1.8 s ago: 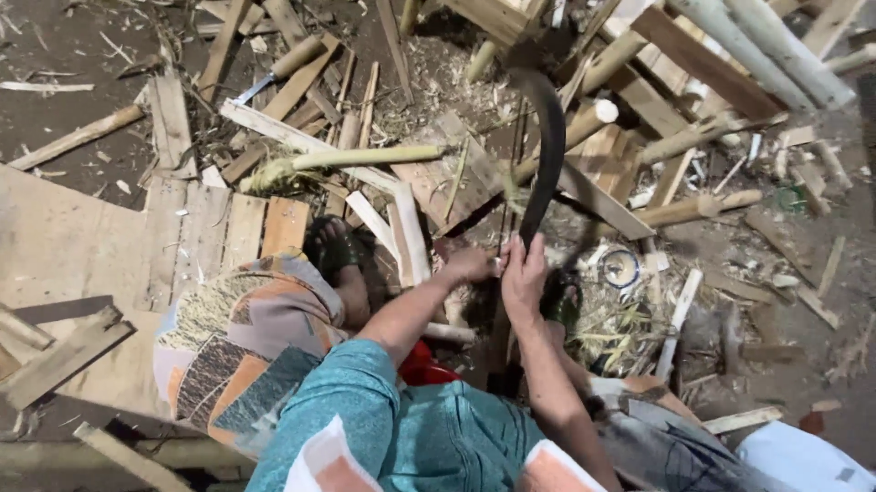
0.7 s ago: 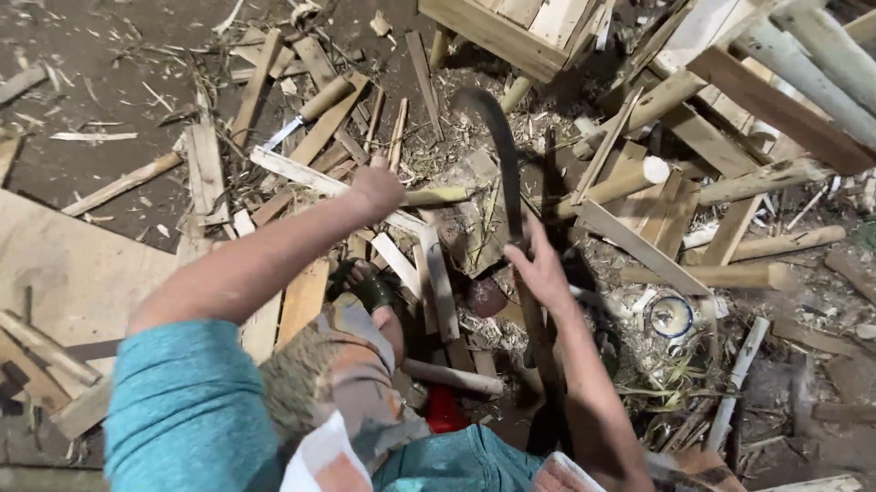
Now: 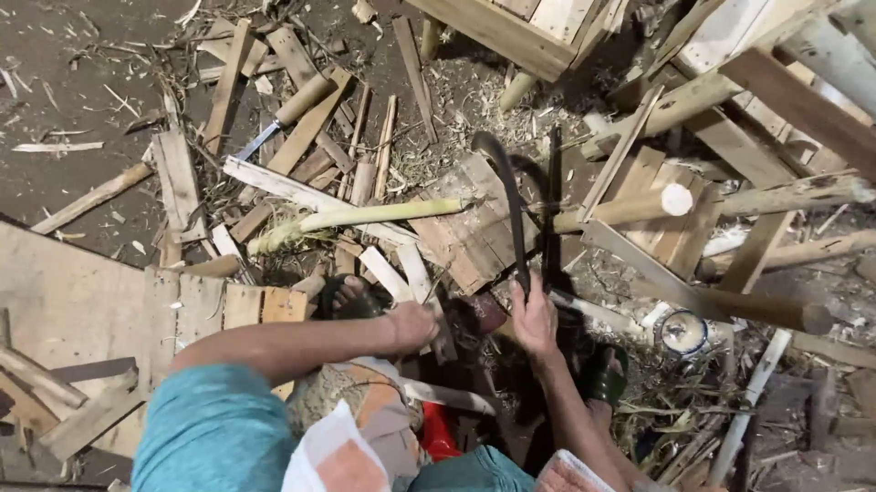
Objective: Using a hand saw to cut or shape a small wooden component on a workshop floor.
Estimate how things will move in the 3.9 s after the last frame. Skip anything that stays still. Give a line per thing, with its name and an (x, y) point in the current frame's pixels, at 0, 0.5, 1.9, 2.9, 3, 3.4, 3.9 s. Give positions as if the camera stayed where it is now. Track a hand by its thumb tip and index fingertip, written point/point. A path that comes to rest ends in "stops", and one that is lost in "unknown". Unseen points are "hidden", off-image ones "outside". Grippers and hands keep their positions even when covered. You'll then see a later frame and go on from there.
curved billhook machete: (523, 271) (515, 264) (492, 234) (499, 233) (497, 232) (501, 234) (508, 236)
peeled yellow-green stick with frayed end: (367, 215) (369, 210) (350, 199) (365, 201) (367, 204) (369, 197) (378, 195)
left hand: (419, 329)/(418, 330) (400, 217)/(392, 203) (402, 193)/(411, 167) (419, 189)/(416, 170) (420, 195)/(412, 184) (416, 192)/(421, 174) (413, 193)/(419, 175)
right hand: (513, 286)/(522, 272) (506, 279)/(516, 252) (485, 259)/(489, 227) (496, 259)/(500, 227) (494, 256)/(499, 225) (499, 256)/(503, 226) (504, 253)/(510, 221)

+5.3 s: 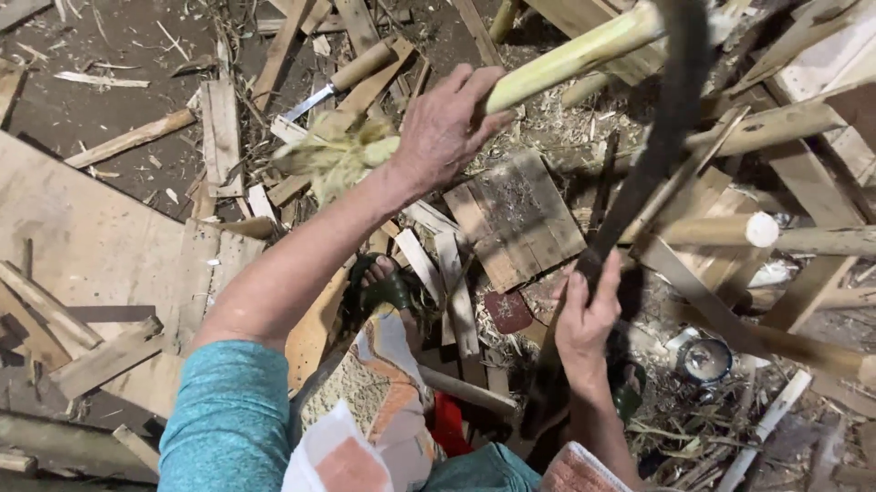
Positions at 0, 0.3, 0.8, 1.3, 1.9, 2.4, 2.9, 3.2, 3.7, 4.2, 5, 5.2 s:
curved billhook machete: (602, 249) (639, 293) (533, 276) (501, 267) (515, 282) (551, 281) (505, 282) (527, 285) (501, 280) (516, 280) (533, 271) (518, 267)
peeled yellow-green stick with frayed end: (479, 104) (519, 114) (427, 133) (447, 171) (490, 208) (494, 266) (445, 260) (449, 266) (460, 275) (469, 264) (486, 274) (489, 272)
left hand: (505, 105)/(501, 76) (533, 138)/(530, 104) (435, 98)/(445, 110) (480, 167)/(468, 178) (526, 125)/(487, 140) (509, 251)/(491, 261) (431, 222)/(438, 252) (429, 224)/(435, 261) (470, 228)/(439, 226) (448, 245)/(448, 263) (490, 269)/(476, 282) (499, 269)/(483, 278)
right hand: (575, 274)/(608, 244) (600, 320)/(648, 309) (527, 295)/(537, 262) (502, 288)/(507, 258) (508, 301)/(507, 311) (545, 301)/(547, 292) (495, 302)/(500, 294) (519, 303)/(522, 279) (490, 294)/(499, 290) (507, 294)/(511, 292) (522, 285)/(529, 287) (509, 275)/(515, 282)

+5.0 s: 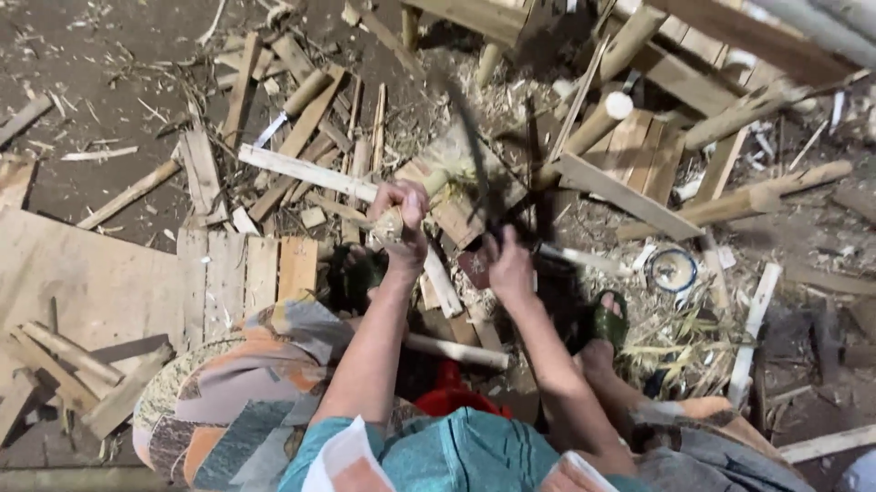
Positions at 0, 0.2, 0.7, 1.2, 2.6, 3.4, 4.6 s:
curved billhook machete: (491, 225) (484, 231) (480, 234) (479, 235) (490, 234) (491, 236) (474, 243)
peeled yellow-green stick with frayed end: (418, 198) (419, 195) (396, 188) (391, 196) (313, 202) (389, 216) (378, 227)
left hand: (415, 188)/(416, 211) (422, 188)/(420, 205) (361, 172)/(370, 190) (365, 180)/(375, 198) (281, 170)/(286, 186) (379, 189)/(385, 210) (357, 207)/(362, 226)
right hand: (483, 237)/(494, 242) (476, 238)/(487, 247) (476, 248)/(482, 253) (475, 245)/(485, 252) (479, 249)/(486, 239) (476, 255)/(489, 250) (466, 255)/(471, 260)

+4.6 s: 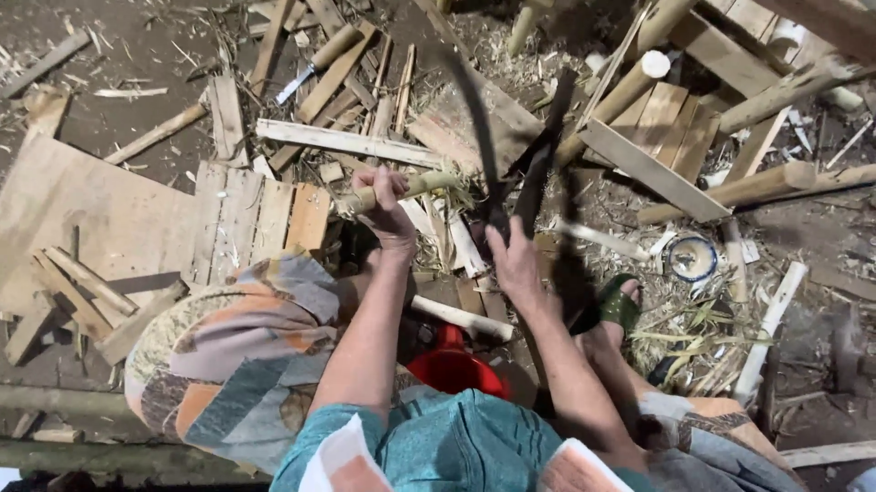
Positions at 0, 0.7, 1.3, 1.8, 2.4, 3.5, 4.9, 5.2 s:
curved billhook machete: (497, 216) (488, 232) (484, 246) (482, 249) (491, 249) (506, 235) (629, 203) outside
peeled yellow-green stick with frayed end: (400, 189) (401, 189) (389, 189) (398, 184) (402, 182) (402, 171) (403, 162) (423, 148)
left hand: (379, 166)/(384, 186) (386, 165)/(386, 186) (366, 162)/(376, 186) (379, 158)/(389, 179) (372, 153)/(389, 178) (375, 140)/(397, 166) (398, 137)/(382, 134) (443, 139)/(392, 102)
right hand: (487, 228)/(492, 234) (477, 248)/(487, 249) (485, 259)/(491, 267) (479, 267)/(487, 270) (486, 266)/(495, 268) (492, 247)/(501, 246) (611, 212)/(598, 241) outside

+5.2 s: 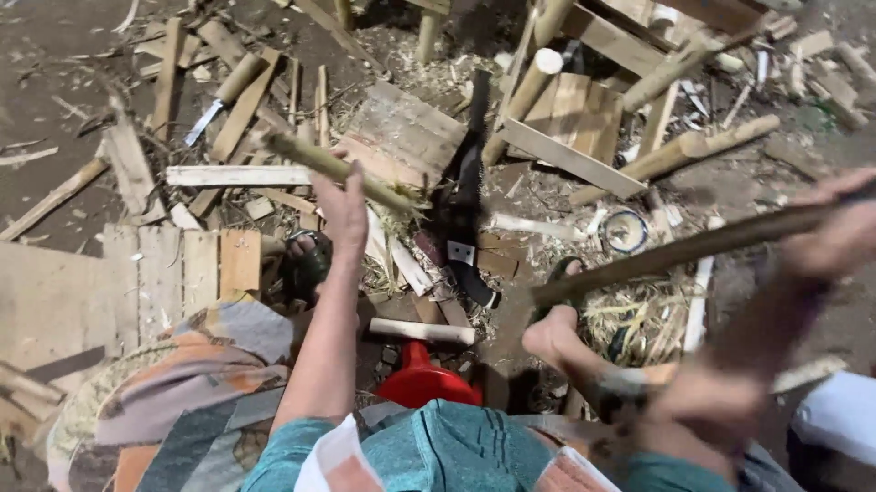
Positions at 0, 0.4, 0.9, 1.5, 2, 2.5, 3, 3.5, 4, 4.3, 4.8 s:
curved billhook machete: (821, 212) (773, 222) (666, 267) (641, 269) stops
peeled yellow-green stick with frayed end: (342, 171) (338, 164) (292, 144) (348, 167) (356, 168) (360, 157) stops
hand saw with black and white handle: (467, 189) (467, 189) (467, 189) (467, 189) (468, 182) (469, 179) (493, 211) (521, 223) (424, 135) (412, 155) (410, 152)
short white round stick: (404, 260) (404, 260) (404, 260) (404, 260) (404, 260) (404, 260) (400, 248) (430, 216) (339, 179) (342, 181) (346, 188)
left hand: (364, 159)/(308, 131) (374, 174)/(353, 159) (301, 143)/(301, 146) (329, 177)/(335, 184) (351, 173)/(369, 187) (379, 195)/(372, 190) (415, 278)/(422, 261) (460, 221)/(462, 214) (376, 160)/(367, 151) (386, 167)/(370, 151) (387, 170)/(374, 151)
right hand: (844, 192)/(849, 191) (779, 199)/(791, 201) (651, 281)/(679, 278) (554, 220)/(561, 217) (463, 286)/(473, 252) (472, 287)/(487, 247) (533, 323)/(544, 272) (615, 354)/(624, 307) (500, 251)/(506, 247) (476, 255)/(485, 249) (468, 249)/(476, 252)

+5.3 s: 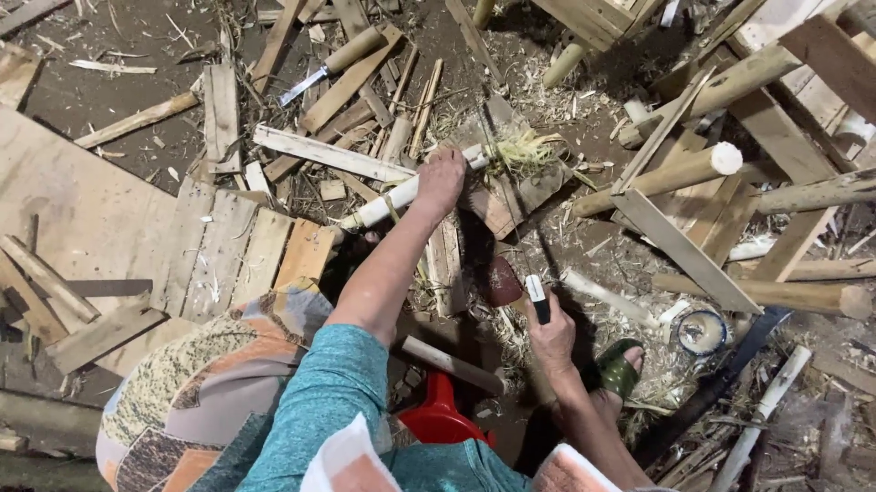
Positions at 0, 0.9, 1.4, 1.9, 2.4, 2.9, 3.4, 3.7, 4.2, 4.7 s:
peeled yellow-green stick with frayed end: (445, 172) (446, 163) (440, 170) (449, 177) (449, 177) (449, 177) (456, 168) (466, 191) (460, 200) (391, 188)
hand saw with black and white handle: (512, 205) (511, 178) (508, 192) (525, 187) (523, 188) (519, 194) (514, 190) (535, 197) (604, 142) (529, 194)
short white round stick: (418, 187) (406, 181) (406, 180) (330, 108) (385, 163) (385, 184) (391, 196) stops
left hand: (460, 165)/(455, 157) (437, 175)/(432, 152) (436, 180)/(437, 156) (366, 88)/(372, 84) (427, 165)/(419, 144) (435, 177)/(425, 140) (429, 191)/(428, 179) (461, 211)/(450, 204) (471, 206)/(464, 206) (429, 179)/(416, 191)
right hand: (525, 301)/(538, 293) (527, 283)/(536, 296) (534, 293)/(543, 305) (542, 297)/(544, 298) (528, 294)/(532, 306) (521, 302)/(526, 303) (514, 292)/(522, 295) (524, 276)/(534, 292) (561, 288)/(571, 310) (516, 307)/(522, 319)

